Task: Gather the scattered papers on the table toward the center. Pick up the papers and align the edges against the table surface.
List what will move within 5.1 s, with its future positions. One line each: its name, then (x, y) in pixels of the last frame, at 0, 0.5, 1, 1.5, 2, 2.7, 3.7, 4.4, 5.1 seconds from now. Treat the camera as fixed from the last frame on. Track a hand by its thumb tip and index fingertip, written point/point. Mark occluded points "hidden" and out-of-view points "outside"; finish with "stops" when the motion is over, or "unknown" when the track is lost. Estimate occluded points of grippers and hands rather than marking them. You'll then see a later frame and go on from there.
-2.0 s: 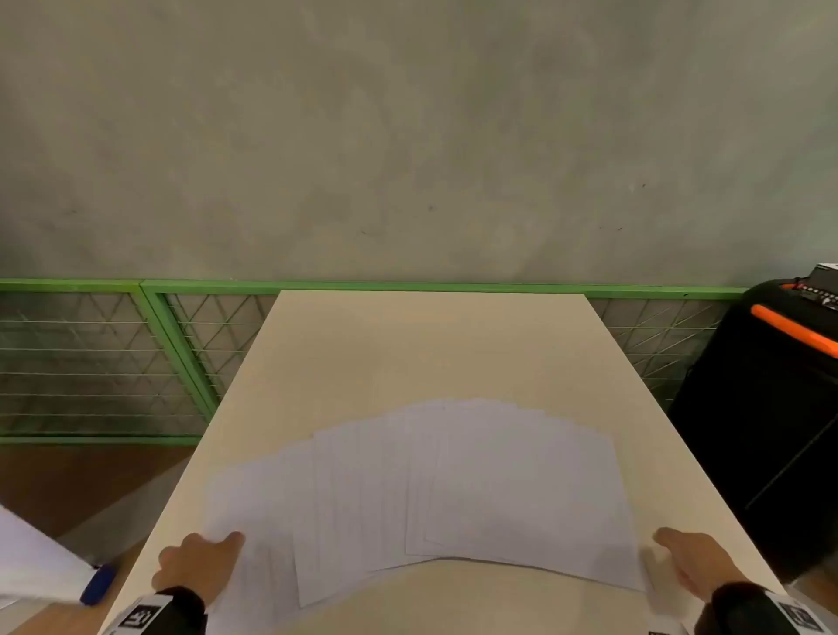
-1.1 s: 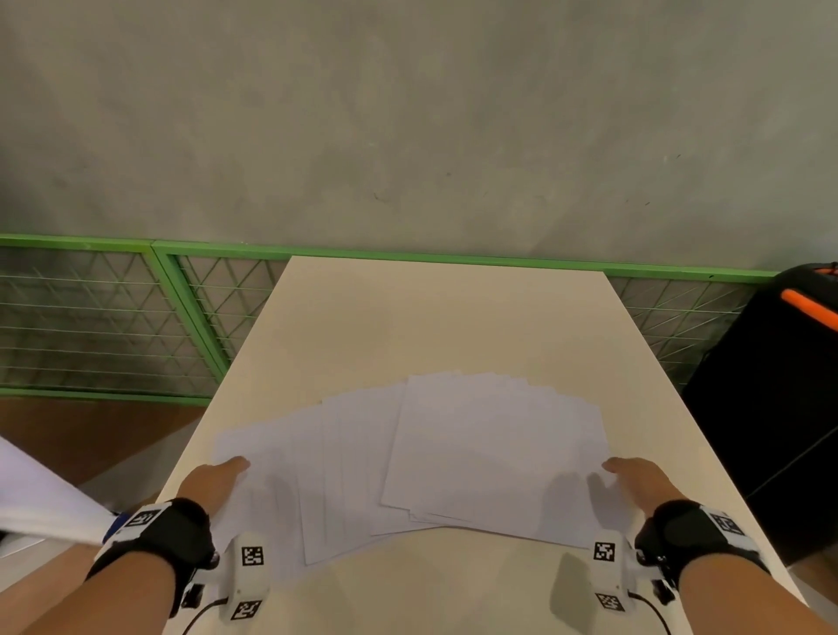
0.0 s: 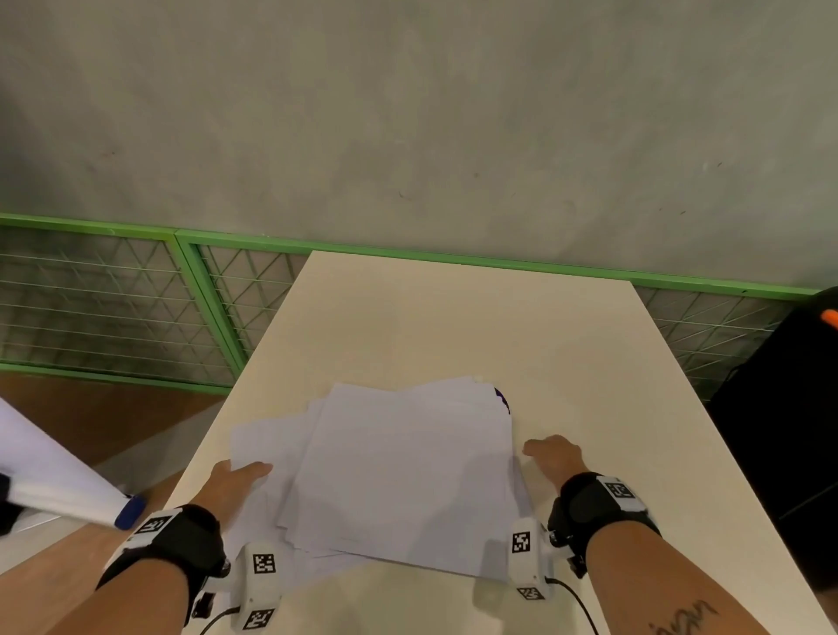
stack of white paper sheets: (386, 474) (375, 483) (381, 488) (395, 496) (442, 476) (454, 461) (452, 444) (461, 446) (458, 443)
left hand: (272, 463)/(241, 463) (276, 463)/(245, 461) (296, 497)/(282, 493) (306, 516)/(302, 503) (347, 487)/(350, 453) (376, 448)/(362, 418) (382, 425)/(370, 398) (351, 385)/(367, 392) (379, 429)/(376, 417)
right hand: (522, 447)/(523, 456) (481, 455)/(485, 459) (484, 465)/(487, 472) (496, 491)/(497, 491) (534, 480)/(531, 474) (567, 449)/(571, 433) (542, 434)/(546, 417) (588, 409)/(571, 404) (559, 450)/(544, 424)

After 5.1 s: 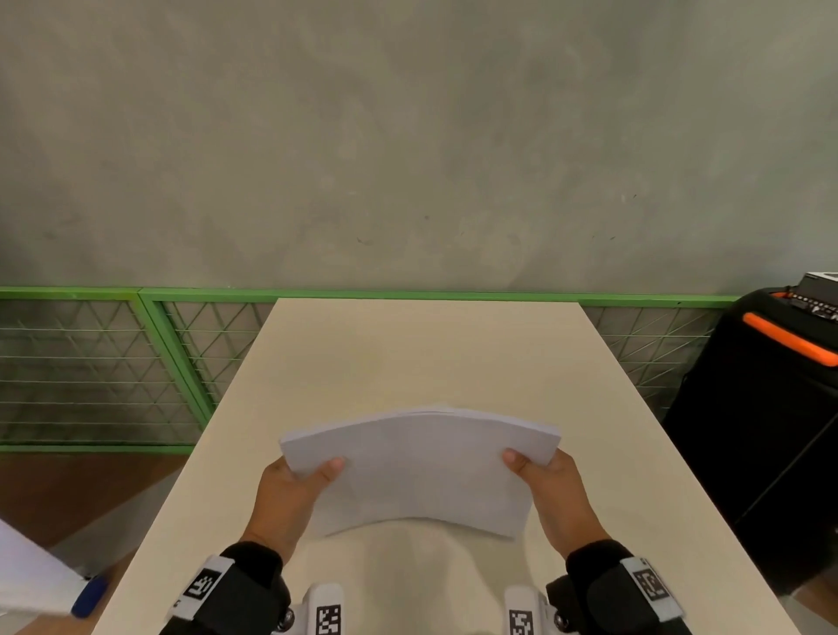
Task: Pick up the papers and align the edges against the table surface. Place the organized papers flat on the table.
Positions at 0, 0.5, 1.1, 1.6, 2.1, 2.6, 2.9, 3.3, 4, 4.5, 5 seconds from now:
left hand: (342, 460)/(337, 449) (353, 465)/(331, 432) (354, 457)/(340, 434) (313, 410)/(332, 424) (355, 463)/(341, 439) (349, 497)/(343, 475) (352, 444)/(338, 433) (345, 419)/(334, 419) (305, 406)/(329, 422) (349, 459)/(341, 436) (342, 501)/(343, 482)
right hand: (501, 459)/(496, 439) (507, 477)/(494, 440) (493, 460)/(495, 442) (532, 417)/(510, 427) (491, 476)/(496, 454) (501, 508)/(487, 479) (500, 458)/(498, 439) (515, 423)/(524, 427) (521, 430)/(519, 423) (505, 452)/(506, 435) (513, 503)/(508, 491)

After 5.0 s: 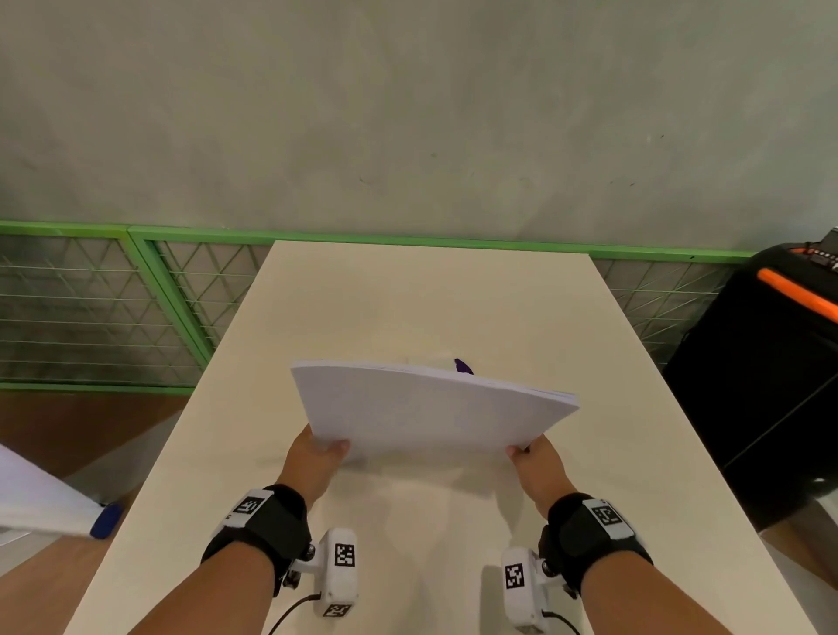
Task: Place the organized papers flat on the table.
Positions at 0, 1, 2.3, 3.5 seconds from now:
left hand: (345, 440)/(345, 423) (344, 447)/(343, 442) (355, 467)/(343, 425) (344, 469)/(341, 438)
right hand: (513, 447)/(509, 436) (509, 457)/(509, 444) (498, 476)/(499, 420) (507, 477)/(496, 438)

